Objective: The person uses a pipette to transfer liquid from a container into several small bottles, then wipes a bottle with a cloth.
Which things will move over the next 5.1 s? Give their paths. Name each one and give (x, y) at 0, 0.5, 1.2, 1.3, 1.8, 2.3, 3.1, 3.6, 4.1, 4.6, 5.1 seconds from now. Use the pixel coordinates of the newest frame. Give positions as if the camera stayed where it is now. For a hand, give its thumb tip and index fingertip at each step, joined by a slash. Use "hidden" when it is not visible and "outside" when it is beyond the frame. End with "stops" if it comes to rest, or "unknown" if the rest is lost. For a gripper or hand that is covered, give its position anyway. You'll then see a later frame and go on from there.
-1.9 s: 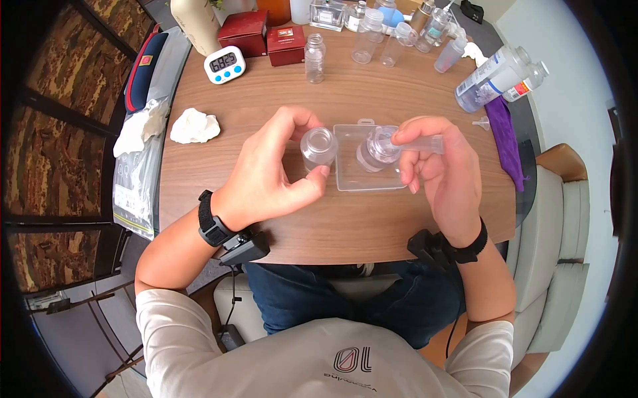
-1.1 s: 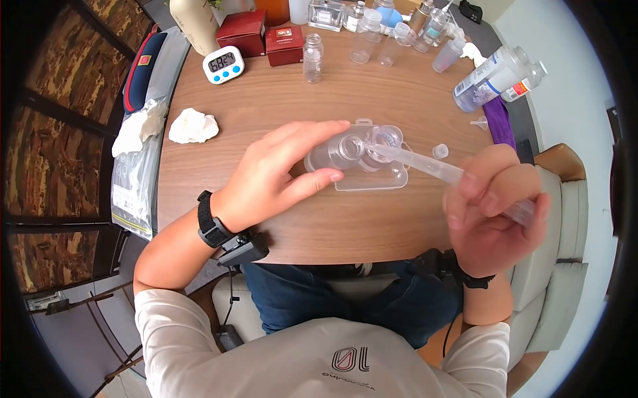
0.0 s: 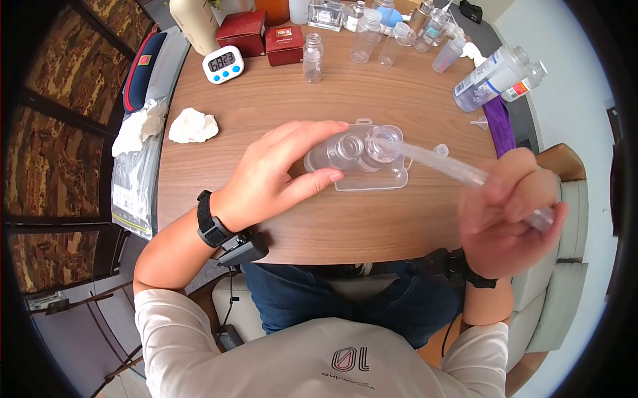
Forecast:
clear plastic pipette: (465, 173) (409, 143) (410, 142) (410, 142) (481, 155) (448, 180) (446, 178) (438, 149) (410, 140) (410, 141) (414, 137)
right hand: (568, 203)/(504, 213) (452, 125)/(403, 142) (451, 120)/(402, 141) (452, 120)/(403, 141) (569, 174)/(517, 186) (564, 209)/(472, 226) (562, 223)/(475, 221) (527, 153)/(462, 160) (458, 119)/(404, 137) (459, 118)/(404, 136) (451, 121)/(410, 137)

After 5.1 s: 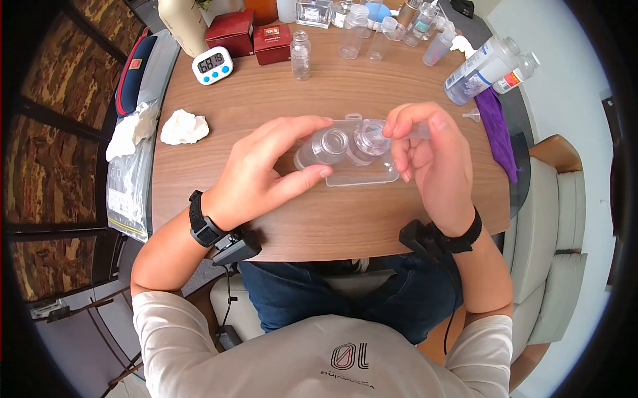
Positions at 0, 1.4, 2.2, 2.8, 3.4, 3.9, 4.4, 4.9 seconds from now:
clear plastic pipette: (401, 130) (433, 158) (440, 161) (396, 135) (398, 135) (414, 131) (460, 166) (433, 167)
right hand: (437, 113)/(396, 131) (551, 179)/(486, 190) (555, 177)/(494, 193) (441, 111)/(392, 131) (446, 113)/(393, 129) (467, 111)/(424, 125) (570, 182)/(530, 201) (553, 196)/(481, 203)

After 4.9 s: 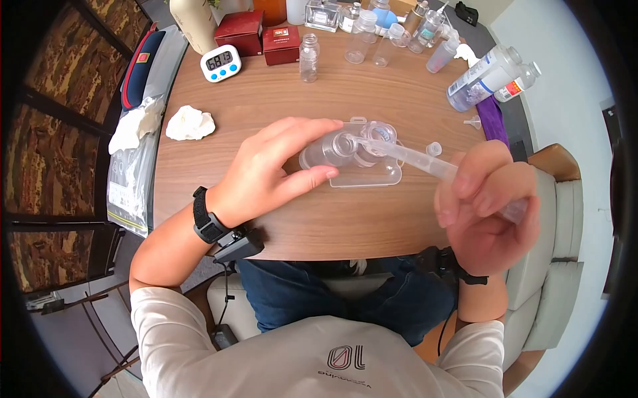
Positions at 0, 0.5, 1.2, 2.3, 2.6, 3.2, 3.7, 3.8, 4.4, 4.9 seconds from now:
clear plastic pipette: (439, 168) (436, 170) (441, 147) (403, 134) (403, 134) (466, 146) (437, 169) (434, 169) stops
right hand: (551, 197)/(483, 203) (558, 210)/(475, 213) (525, 158)/(468, 158) (449, 116)/(400, 129) (446, 117)/(401, 130) (545, 154)/(506, 165) (554, 207)/(483, 211) (551, 207)/(479, 211) (554, 220)/(472, 216) (553, 220)/(473, 213)

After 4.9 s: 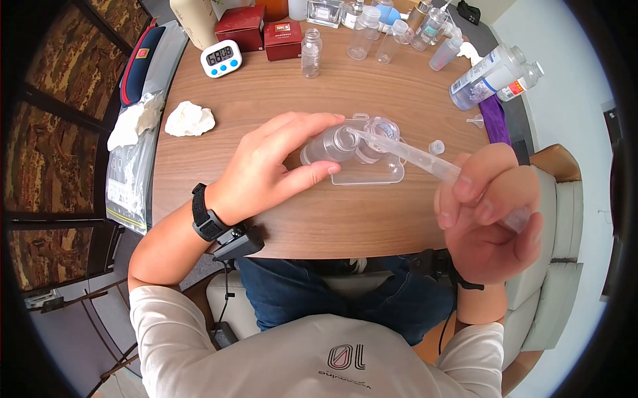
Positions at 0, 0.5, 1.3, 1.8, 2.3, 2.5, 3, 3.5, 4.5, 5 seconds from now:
clear plastic pipette: (439, 167) (427, 131) (411, 128) (419, 129) (480, 158) (449, 166) (442, 166) (441, 167) (410, 129) (409, 128)
right hand: (559, 222)/(479, 213) (478, 112)/(425, 122) (457, 106)/(405, 123) (454, 114)/(415, 126) (572, 190)/(537, 201) (560, 199)/(506, 204) (558, 211)/(485, 207) (560, 220)/(481, 210) (456, 111)/(403, 119) (456, 110)/(402, 118)

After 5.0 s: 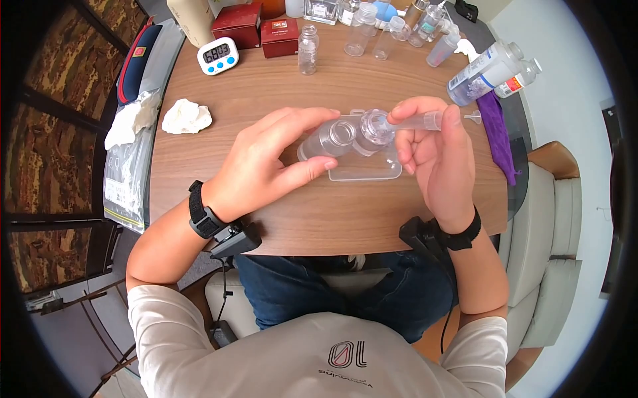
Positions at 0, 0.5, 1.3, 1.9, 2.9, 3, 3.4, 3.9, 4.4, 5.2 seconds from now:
clear plastic pipette: (407, 122) (410, 122) (448, 159) (436, 161) (436, 160) (436, 160) (443, 165) (414, 128) (400, 119) (407, 117)
small clear bottle: hidden hidden (328, 141) (327, 140) (327, 140) (327, 140) (327, 140) (320, 136) (312, 136) (311, 139)
right hand: (454, 104)/(400, 112) (443, 106)/(403, 113) (561, 191)/(508, 195) (551, 199)/(481, 203) (555, 202)/(480, 199) (558, 207)/(479, 197) (560, 219)/(488, 192) (476, 119)/(429, 122) (433, 100)/(396, 112) (446, 99)/(411, 113)

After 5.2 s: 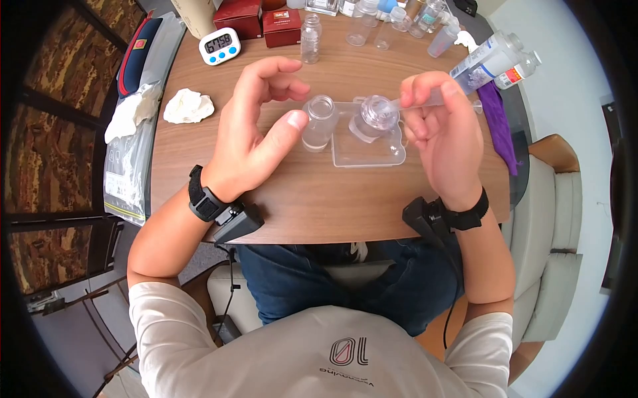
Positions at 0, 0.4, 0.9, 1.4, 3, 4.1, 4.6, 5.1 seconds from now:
clear plastic pipette: (413, 100) (465, 108) (464, 107) (416, 100) hidden (404, 96) (405, 97) hidden
small clear bottle: (318, 123) (318, 123) (318, 123) (318, 123) (318, 123) (318, 123) (313, 121) (304, 124)
small translucent bottle cap: (435, 131) (435, 131) (435, 131) (435, 131) (435, 131) (435, 131) (394, 123) (289, 114)
left hand: (300, 115)/(293, 63) (274, 95)/(271, 54) (270, 92)/(265, 50) (253, 88)/(254, 47) unknown
right hand: (451, 83)/(417, 96) (545, 115)/(522, 119) (549, 117)/(525, 117) (536, 99)/(519, 118) unknown

